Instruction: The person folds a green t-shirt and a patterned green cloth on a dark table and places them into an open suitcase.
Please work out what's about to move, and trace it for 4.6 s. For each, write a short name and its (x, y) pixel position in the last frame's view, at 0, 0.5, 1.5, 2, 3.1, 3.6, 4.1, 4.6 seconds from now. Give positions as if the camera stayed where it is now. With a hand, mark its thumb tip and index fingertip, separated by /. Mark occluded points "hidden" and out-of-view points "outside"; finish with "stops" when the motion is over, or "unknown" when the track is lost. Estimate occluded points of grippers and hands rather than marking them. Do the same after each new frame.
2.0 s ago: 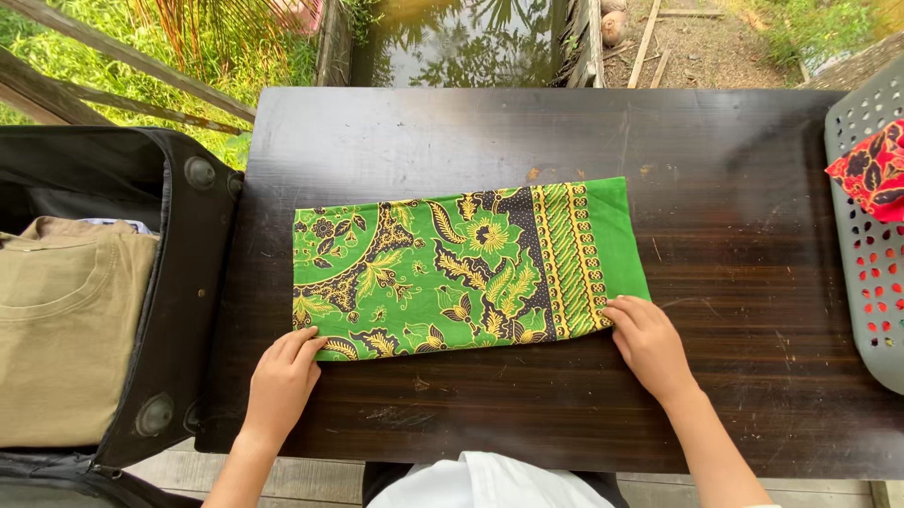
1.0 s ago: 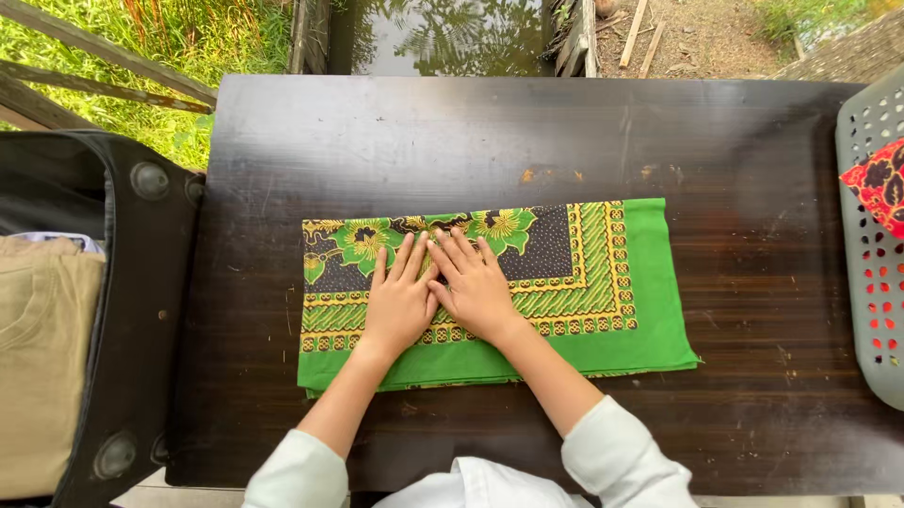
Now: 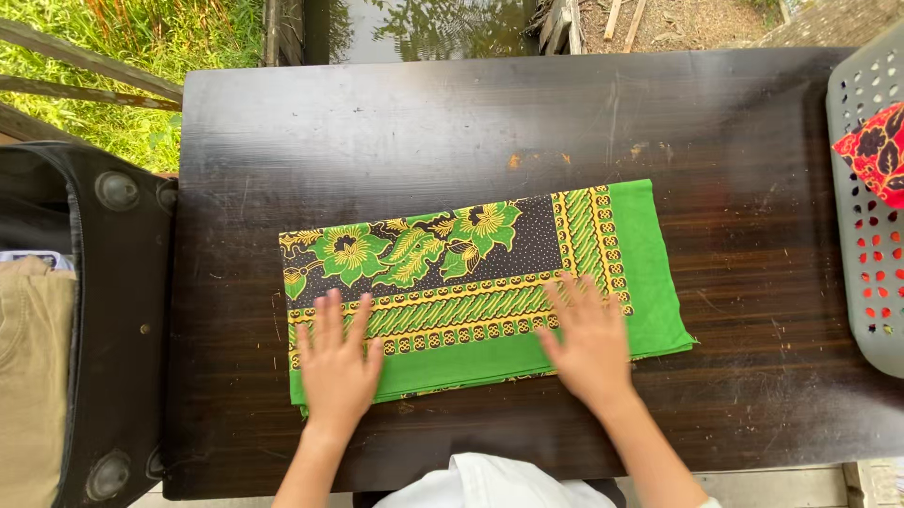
green patterned batik cloth: (483, 296) (483, 296) (487, 293) (497, 295) (598, 272) (575, 274) (548, 283) (545, 275)
left hand: (379, 337)/(367, 296) (413, 258)/(420, 223) (338, 340)/(302, 338) (334, 356)/(332, 325) (494, 211)/(486, 200) (471, 214)/(461, 205) (463, 299)/(446, 266) (488, 186)/(486, 176)
right hand: (539, 329)/(552, 283) (435, 262)/(440, 222) (541, 210)/(564, 173) (467, 214)/(474, 176) (657, 247)/(644, 215) (642, 264)/(646, 231) (595, 224)/(610, 208) (623, 215)/(631, 212)

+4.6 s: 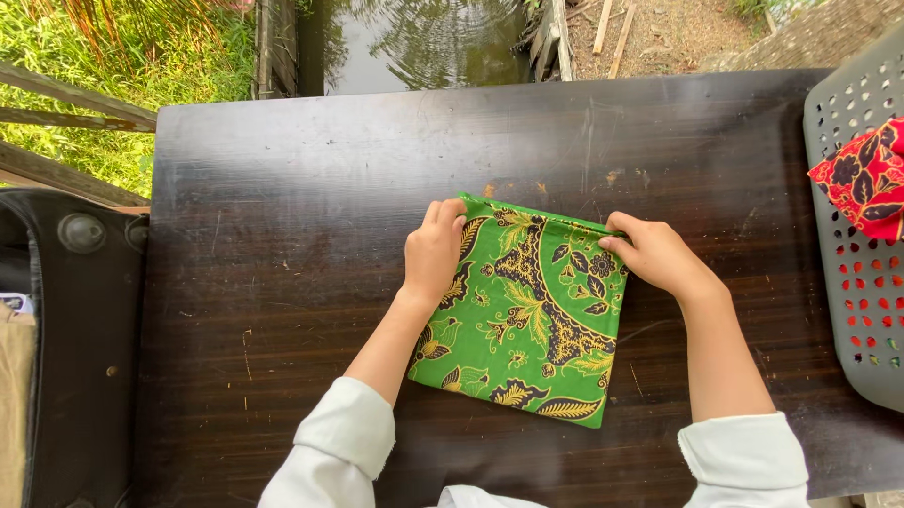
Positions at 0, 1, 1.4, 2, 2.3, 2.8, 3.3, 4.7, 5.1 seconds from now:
green patterned batik cloth: (523, 308) (509, 320) (509, 320) (509, 320) (509, 320) (509, 320) (511, 314) (481, 349) (482, 342)
left hand: (462, 219)/(459, 210) (479, 310)/(478, 268) (419, 386)/(406, 341) (468, 326)/(470, 315) (428, 321)/(431, 306) (446, 350)/(446, 316) (418, 392)/(444, 359) (392, 410)/(423, 370) (395, 399)/(431, 369)
right hand: (601, 243)/(610, 239) (506, 325)/(530, 283) (599, 355)/(619, 317) (516, 339)/(497, 316) (607, 339)/(589, 316) (583, 350)/(571, 320) (579, 412)/(571, 373) (555, 451)/(517, 391) (581, 388)/(542, 367)

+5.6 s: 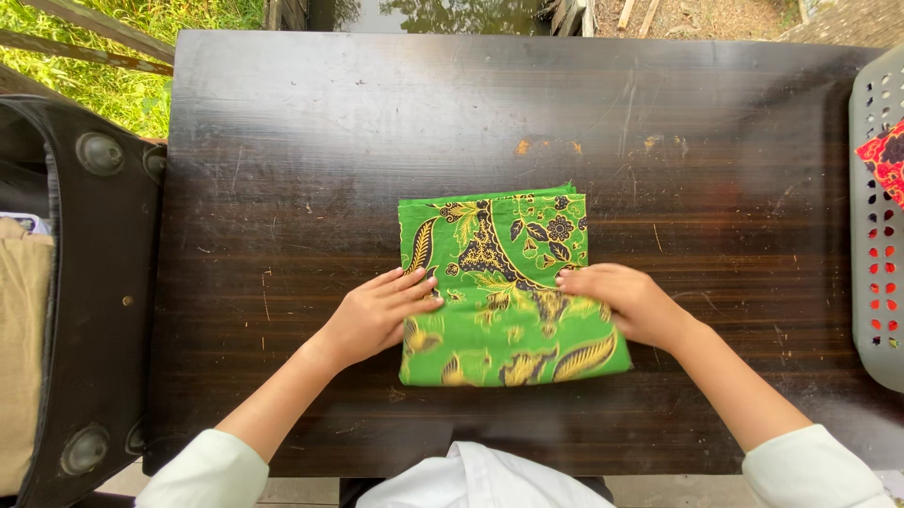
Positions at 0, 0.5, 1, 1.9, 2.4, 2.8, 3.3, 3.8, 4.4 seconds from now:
green patterned batik cloth: (501, 286) (497, 227) (500, 233) (494, 246) (499, 268) (443, 329) (38, 270) outside (43, 185)
left hand: (417, 320)/(439, 295) (422, 237)/(396, 214) (416, 243)/(409, 239) (474, 245)/(460, 198) (443, 263)/(420, 211) (370, 328)/(339, 264) outside outside outside
right hand: (582, 311)/(565, 283) (584, 225)/(582, 236) (586, 236)/(588, 244) (491, 229)/(508, 190) (544, 250)/(562, 215) (506, 307)/(520, 280) (222, 243)/(210, 225) outside (108, 161)/(86, 169)

